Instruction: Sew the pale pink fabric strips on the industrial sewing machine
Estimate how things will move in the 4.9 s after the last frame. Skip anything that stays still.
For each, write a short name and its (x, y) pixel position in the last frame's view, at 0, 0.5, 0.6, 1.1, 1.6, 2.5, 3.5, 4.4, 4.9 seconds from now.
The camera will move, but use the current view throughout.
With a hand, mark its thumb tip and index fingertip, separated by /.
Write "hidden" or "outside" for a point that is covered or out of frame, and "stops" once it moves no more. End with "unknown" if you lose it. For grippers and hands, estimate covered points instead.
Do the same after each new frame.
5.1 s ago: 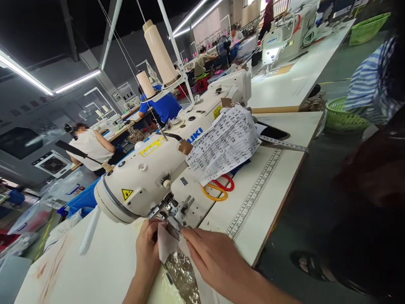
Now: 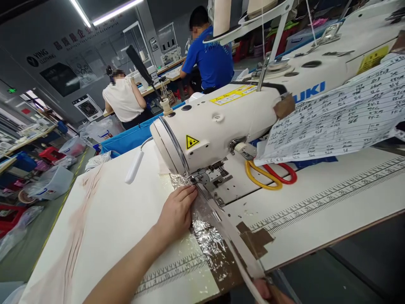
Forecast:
sheer pale pink fabric piece: (237, 249) (237, 268) (234, 265) (226, 257) (222, 250) (216, 241) (204, 224) (199, 217) (199, 217)
wooden-handled metal awl: hidden hidden hidden (247, 238) (236, 228) (227, 216) (220, 205) (209, 196) (210, 195)
left hand: (187, 203)/(200, 192) (192, 203)/(200, 191) (191, 201)/(200, 191) (188, 199)/(200, 190) (188, 201)/(199, 190) (192, 203)/(197, 189) (186, 186)/(193, 189) stops

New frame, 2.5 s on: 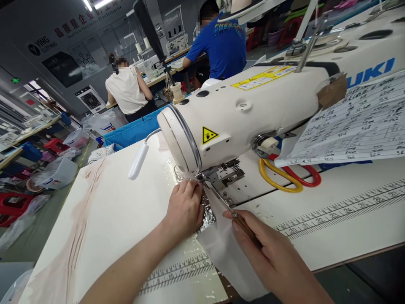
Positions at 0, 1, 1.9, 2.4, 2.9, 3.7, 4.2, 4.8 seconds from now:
sheer pale pink fabric piece: (225, 245) (207, 223) (200, 217) (199, 216) (199, 218) (201, 220) (222, 248) (229, 247)
wooden-handled metal awl: (239, 220) (231, 206) (219, 196) (219, 195) (216, 195) (219, 197) (236, 221) (266, 264)
left hand: (199, 201)/(205, 187) (193, 183)/(200, 187) (196, 184)/(197, 188) (194, 184)/(196, 187) (196, 184)/(197, 182) (189, 187)/(202, 188) (201, 204)/(212, 192) (201, 208)/(210, 191)
right hand: (235, 223)/(225, 218) (242, 221)/(228, 209) (234, 208)/(222, 196) (236, 210)/(223, 197) (236, 211)/(222, 197) (241, 215)/(226, 199) unknown

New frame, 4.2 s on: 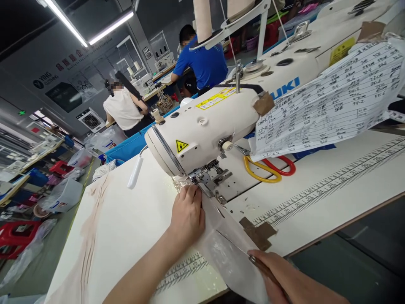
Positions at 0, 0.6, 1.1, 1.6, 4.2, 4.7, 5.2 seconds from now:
sheer pale pink fabric piece: (225, 247) (229, 244) (229, 246) (232, 250) (212, 223) (212, 223) (224, 232)
wooden-handled metal awl: (225, 214) (252, 248) (240, 233) (234, 231) (273, 294) outside (284, 221)
left hand: (197, 205)/(205, 193) (197, 208)/(204, 191) (202, 212)/(204, 193) (207, 220)/(208, 196) unknown

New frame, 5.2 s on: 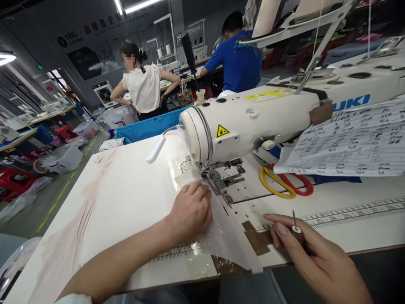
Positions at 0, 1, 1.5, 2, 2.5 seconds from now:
sheer pale pink fabric piece: (223, 228) (199, 185) (192, 178) (190, 175) (186, 171)
wooden-handled metal awl: (297, 232) (303, 232) (304, 232) (281, 222) (261, 215)
left hand: (211, 201)/(213, 192) (221, 213)/(217, 193) (218, 212)/(217, 194) (218, 214)/(217, 194) (216, 209)/(214, 190)

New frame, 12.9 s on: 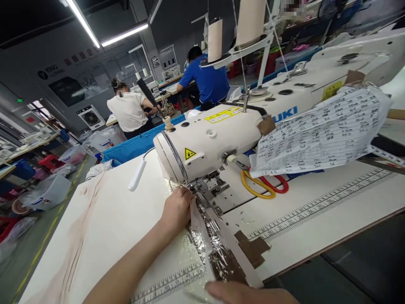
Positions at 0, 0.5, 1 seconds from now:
sheer pale pink fabric piece: (199, 232) (216, 238) (211, 237)
wooden-handled metal awl: hidden (216, 210) (208, 205)

